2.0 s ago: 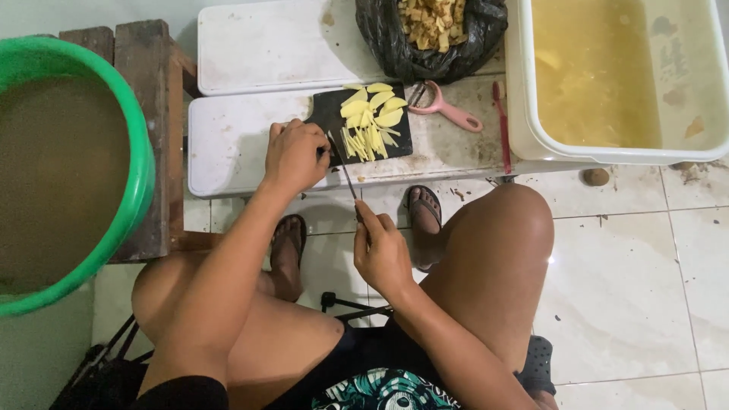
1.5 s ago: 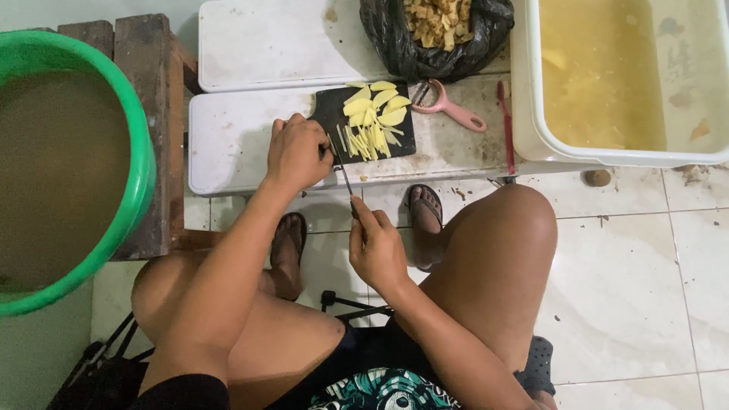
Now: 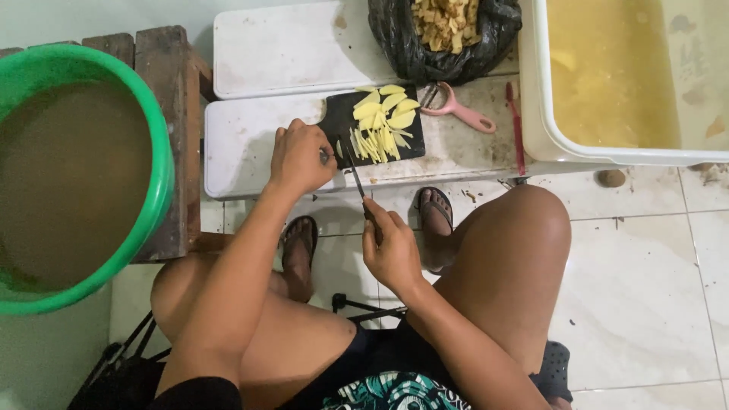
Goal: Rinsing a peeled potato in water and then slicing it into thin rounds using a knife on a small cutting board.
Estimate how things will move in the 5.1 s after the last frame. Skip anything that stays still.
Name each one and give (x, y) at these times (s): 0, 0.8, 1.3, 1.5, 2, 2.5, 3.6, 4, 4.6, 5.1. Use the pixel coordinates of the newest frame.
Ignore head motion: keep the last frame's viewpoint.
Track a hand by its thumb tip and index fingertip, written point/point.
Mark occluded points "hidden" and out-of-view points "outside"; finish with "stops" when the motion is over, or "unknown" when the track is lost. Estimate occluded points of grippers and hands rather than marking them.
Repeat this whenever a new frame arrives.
dark-handled kitchen knife: (360, 188) (358, 188) (357, 189) (356, 188) (356, 187) (369, 190) (402, 176) (420, 169) (380, 184) (364, 188)
half-moon yellow potato slice: hidden hidden hidden hidden hidden hidden hidden (366, 108) (333, 140) (330, 150)
left hand: (330, 159)/(330, 158) (335, 157)/(332, 156) (334, 158)/(332, 154) (334, 157)/(332, 154) (333, 154)/(331, 154) (334, 150)/(332, 152) (342, 126)/(342, 121) (362, 118)/(358, 110) (324, 149)/(323, 142) (326, 153)/(320, 149)
right hand: (373, 224)/(367, 201) (373, 224)/(366, 202) (372, 226)/(364, 205) (371, 225)/(365, 203) (370, 223)/(362, 201) (386, 229)/(379, 205) (413, 209)/(410, 183) (429, 203)/(429, 175) (392, 215)/(389, 189) (377, 222)/(372, 200)

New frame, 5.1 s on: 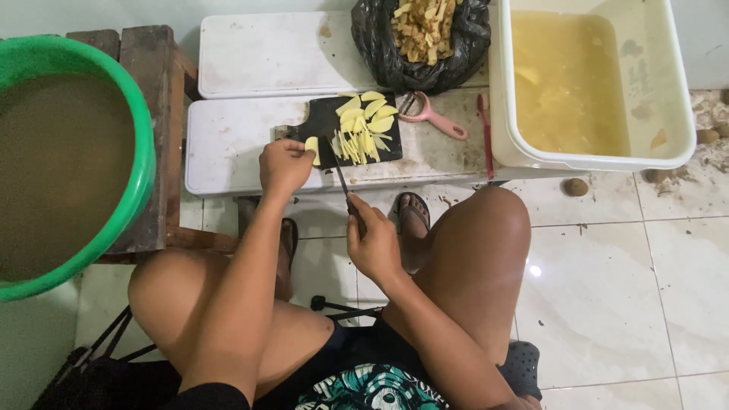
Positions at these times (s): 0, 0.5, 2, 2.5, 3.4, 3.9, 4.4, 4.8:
half-moon yellow potato slice: (312, 149) (321, 147) (329, 154) (327, 150) (326, 149) (326, 151) (325, 152) hidden
left hand: (309, 153)/(302, 148) (311, 148)/(311, 145) (322, 155)/(323, 152) (323, 156)/(324, 154) (320, 157)/(319, 154) (322, 156)/(319, 156) (318, 156)/(317, 158) (316, 154)/(312, 157)

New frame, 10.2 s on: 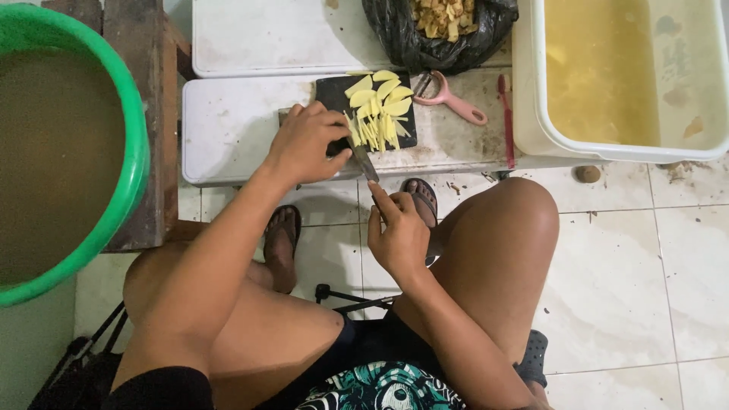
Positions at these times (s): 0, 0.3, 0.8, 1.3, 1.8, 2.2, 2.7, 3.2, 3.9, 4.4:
dark-handled kitchen knife: (371, 174) (370, 177) (378, 173) (407, 156) (401, 156) (396, 157) (360, 173) stops
thin yellow potato slice: (359, 73) (359, 73) (359, 73) (359, 73) (367, 71) (349, 52) (324, 134) (332, 136) stops
left hand: (347, 152)/(348, 138) (357, 155)/(351, 139) (330, 88)/(339, 78) (355, 73)/(358, 91) (347, 76)/(371, 73) (343, 61)/(347, 74) (320, 137)/(320, 134) (323, 146)/(323, 136) (331, 142)/(331, 140) (345, 146)/(336, 142)
right hand: (378, 211)/(371, 184) (376, 211)/(367, 186) (387, 207)/(386, 181) (413, 194)/(417, 167) (408, 193)/(411, 167) (405, 196)/(406, 170) (366, 206)/(366, 180) (367, 203)/(366, 178) (365, 207)/(363, 183) (367, 207)/(362, 185)

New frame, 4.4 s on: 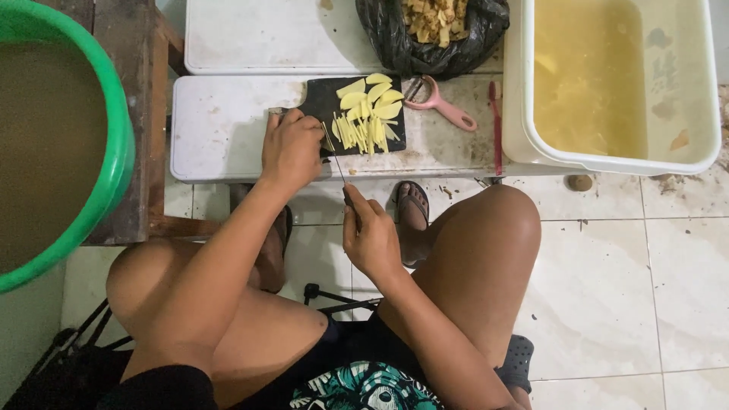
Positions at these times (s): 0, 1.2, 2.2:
left hand: (333, 148)/(325, 144) (319, 150)/(318, 147) (312, 149)/(321, 147)

